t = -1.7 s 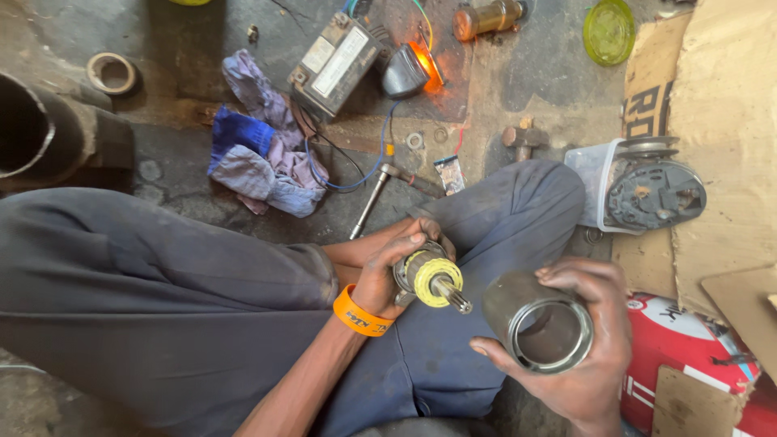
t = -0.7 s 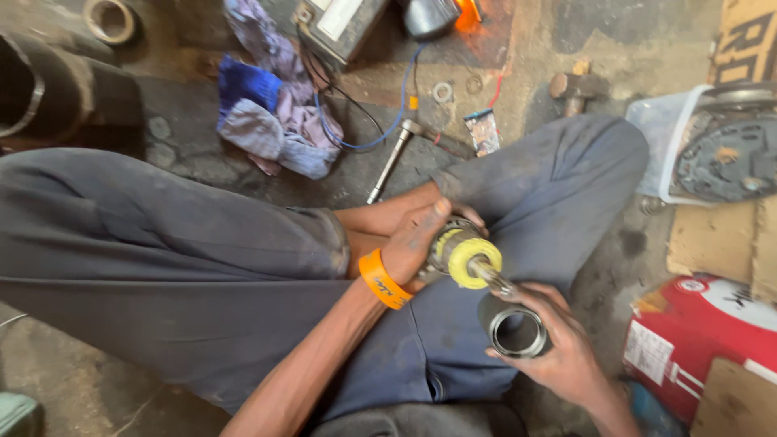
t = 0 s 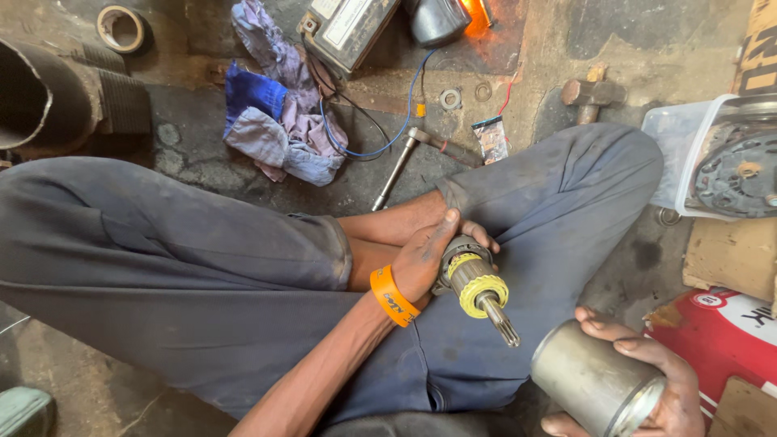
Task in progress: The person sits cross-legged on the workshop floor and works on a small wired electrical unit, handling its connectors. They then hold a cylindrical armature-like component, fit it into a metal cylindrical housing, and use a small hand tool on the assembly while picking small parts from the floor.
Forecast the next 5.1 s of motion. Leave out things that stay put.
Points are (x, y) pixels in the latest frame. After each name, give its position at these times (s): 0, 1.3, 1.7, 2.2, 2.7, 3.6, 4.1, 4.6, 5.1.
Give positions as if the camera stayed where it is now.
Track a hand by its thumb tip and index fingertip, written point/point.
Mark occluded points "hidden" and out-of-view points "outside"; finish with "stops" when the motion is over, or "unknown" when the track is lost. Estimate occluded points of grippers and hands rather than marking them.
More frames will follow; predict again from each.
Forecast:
armature with yellow windings and splined shaft: (476, 285) (507, 277) (510, 278) (505, 282) (491, 280) (488, 278) (487, 278) (481, 273) (490, 265)
cylindrical metal motor housing: (595, 380) (638, 373) (613, 359) (597, 363) (567, 379) (559, 357) (577, 365) (611, 386) (553, 360)
left hand: (453, 211)/(485, 244) (480, 204)/(513, 238) (482, 206)/(513, 240) (484, 211)/(511, 248) (473, 208)/(501, 242) (472, 207)/(499, 243) (469, 211)/(500, 239) (451, 221)/(469, 225) (451, 222)/(466, 222)
right hand: (550, 416)/(626, 341) (594, 406)/(662, 336) (556, 383)/(656, 317) (541, 390)/(634, 327) (503, 402)/(584, 340) (499, 388)/(583, 319) (520, 411)/(613, 326) (562, 418)/(632, 340) (497, 377)/(569, 300)

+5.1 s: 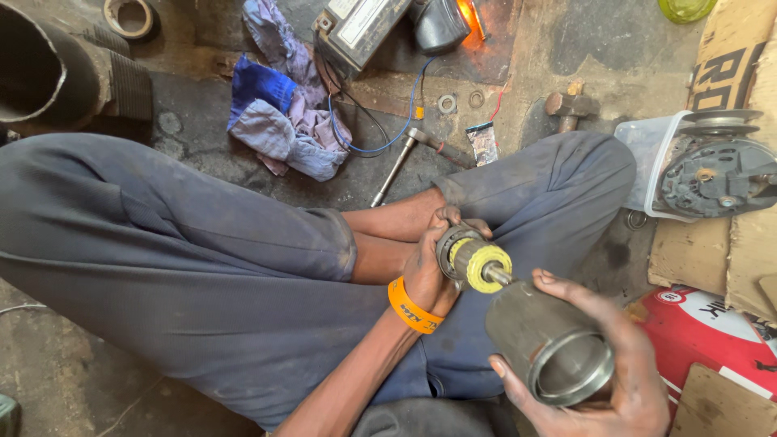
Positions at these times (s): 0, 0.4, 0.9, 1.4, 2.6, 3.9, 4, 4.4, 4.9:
armature with yellow windings and splined shaft: (480, 261) (477, 270) (482, 282) (483, 276) (474, 276) (496, 311) (500, 314) (528, 340) (521, 333)
cylindrical metal motor housing: (548, 342) (535, 332) (548, 344) (536, 329) (501, 299) (488, 299) (491, 301) (514, 323) (505, 312)
left hand: (443, 221)/(457, 221) (445, 226)/(462, 230) (466, 238)/(469, 240) (466, 233)/(471, 236) (462, 242)/(473, 242) (467, 256)/(477, 255) (469, 255)/(478, 258) (481, 266)/(491, 272) (475, 262)/(486, 266)
right hand: (495, 362)/(561, 285) (485, 357)/(555, 284) (503, 367)/(568, 300) (494, 353)/(546, 286) (472, 319)/(514, 262) (460, 313)/(499, 258) (462, 315)/(504, 260) (479, 354)/(526, 294) (472, 329)/(516, 275)

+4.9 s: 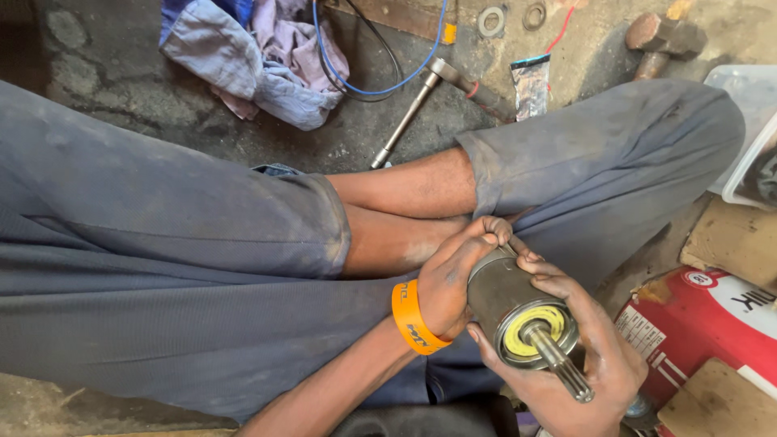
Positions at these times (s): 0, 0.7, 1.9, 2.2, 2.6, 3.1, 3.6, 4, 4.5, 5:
armature with yellow windings and splined shaft: (531, 327) (578, 397) (570, 274) (557, 261) (536, 278) (513, 260) (427, 240) (426, 239) (424, 218) (448, 230)
cylindrical metal motor housing: (518, 308) (565, 366) (539, 265) (529, 255) (512, 269) (492, 257) (426, 236) (423, 230) (419, 212) (441, 223)
left hand: (489, 239)/(501, 245) (516, 263)/(531, 285) (493, 223)/(507, 191) (492, 213)/(498, 184) (478, 217)/(492, 208) (465, 194)/(486, 207) (403, 186)/(440, 197) (397, 180)/(427, 183) (406, 187)/(430, 189) (386, 127)/(408, 127)
right hand: (479, 328)/(543, 278) (505, 377)/(564, 307) (495, 292)/(548, 239) (483, 281)/(534, 232) (467, 286)/(519, 246) (452, 275)/(497, 231) (566, 81)/(563, 55) outside outside unknown

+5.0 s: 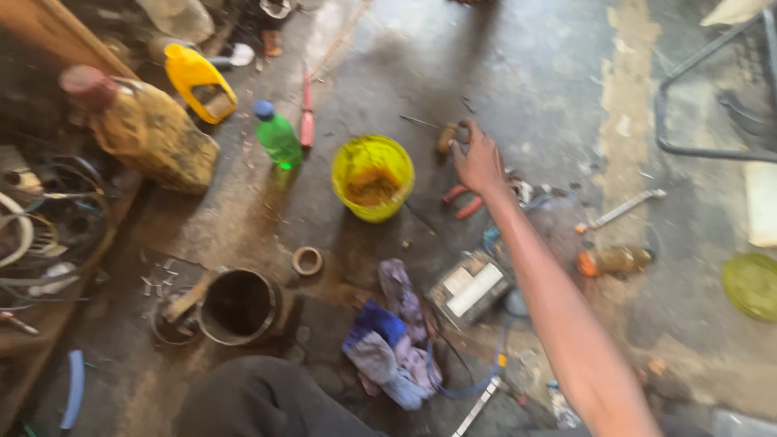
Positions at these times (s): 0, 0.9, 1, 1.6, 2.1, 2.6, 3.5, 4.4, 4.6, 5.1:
wooden-handled awl: (446, 137) outside outside outside outside outside outside outside outside outside
left hand: (450, 407)/(468, 410) outside outside outside outside outside outside outside outside outside
right hand: (433, 123)/(451, 92) outside outside outside outside outside outside outside outside outside

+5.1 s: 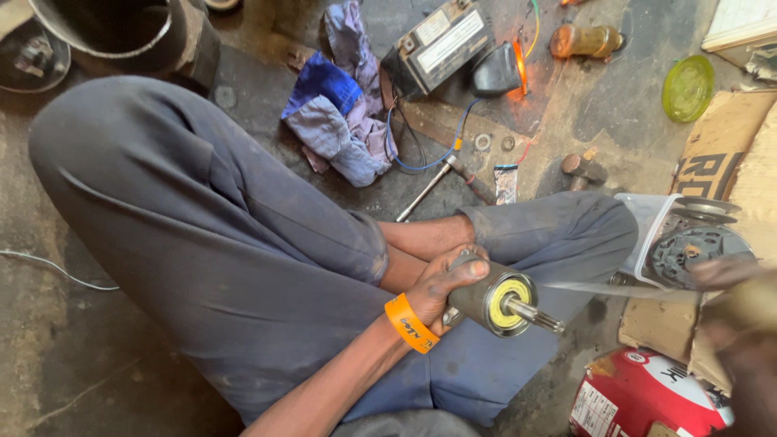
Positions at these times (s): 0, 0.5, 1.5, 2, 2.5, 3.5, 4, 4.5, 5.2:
armature with yellow windings and splined shaft: (506, 302) (468, 290) (478, 295) (471, 302) (447, 298) (440, 293) (444, 295) (447, 295) (454, 297)
cylindrical metal motor housing: (490, 295) (457, 285) (462, 287) (459, 296) (438, 290) (431, 288) (434, 291) (436, 290) (443, 293)
wooden-handled awl: (741, 310) (538, 139) (521, 141) stops
round metal motor end cap: hidden hidden outside (563, 52) (563, 21) (511, 32) stops
long thin through bolt: hidden hidden hidden hidden hidden (531, 82) (523, 53) (528, 48) (525, 41)
left hand: (479, 264)/(483, 264) (442, 255)/(455, 256) (437, 267)/(453, 265) (438, 272)/(455, 267) (420, 266)/(436, 265) (411, 262)/(427, 263) (415, 265)/(429, 266) (417, 265)/(430, 266) (423, 268)/(433, 268)
right hand: (687, 310)/(678, 293) (513, 128)/(533, 106) outside (568, 20)/(576, 25) outside/(563, 10) (529, 78)/(535, 65) (534, 50)/(538, 34) (530, 46)/(537, 30) (525, 65)/(507, 5)

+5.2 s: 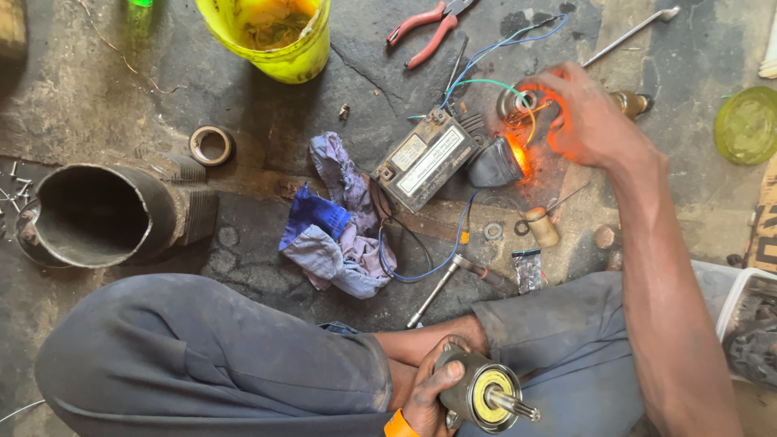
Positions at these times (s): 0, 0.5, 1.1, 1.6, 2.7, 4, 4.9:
armature with yellow windings and splined shaft: (492, 395) (489, 394) (475, 377) (500, 435) outside (503, 430) (528, 431)
cylindrical metal motor housing: (478, 390) (476, 388) (466, 373) (483, 423) (481, 429) (491, 418) (505, 414)
round metal motor end cap: (518, 104) (535, 102) (593, 372) (540, 430) (541, 424) outside outside
long thin through bolt: (534, 110) (579, 217) (646, 376) outside (546, 425) outside outside
left hand: (453, 363)/(467, 356) (449, 364)/(464, 355) (445, 345)/(461, 337) (478, 393)/(483, 390) (481, 399)/(489, 391) (472, 380)/(495, 376) (493, 393)/(496, 362)
right hand: (539, 134)/(508, 80) (506, 129)/(501, 79) (573, 394)/(607, 356) outside/(587, 393) (516, 435)/(571, 415) outside outside

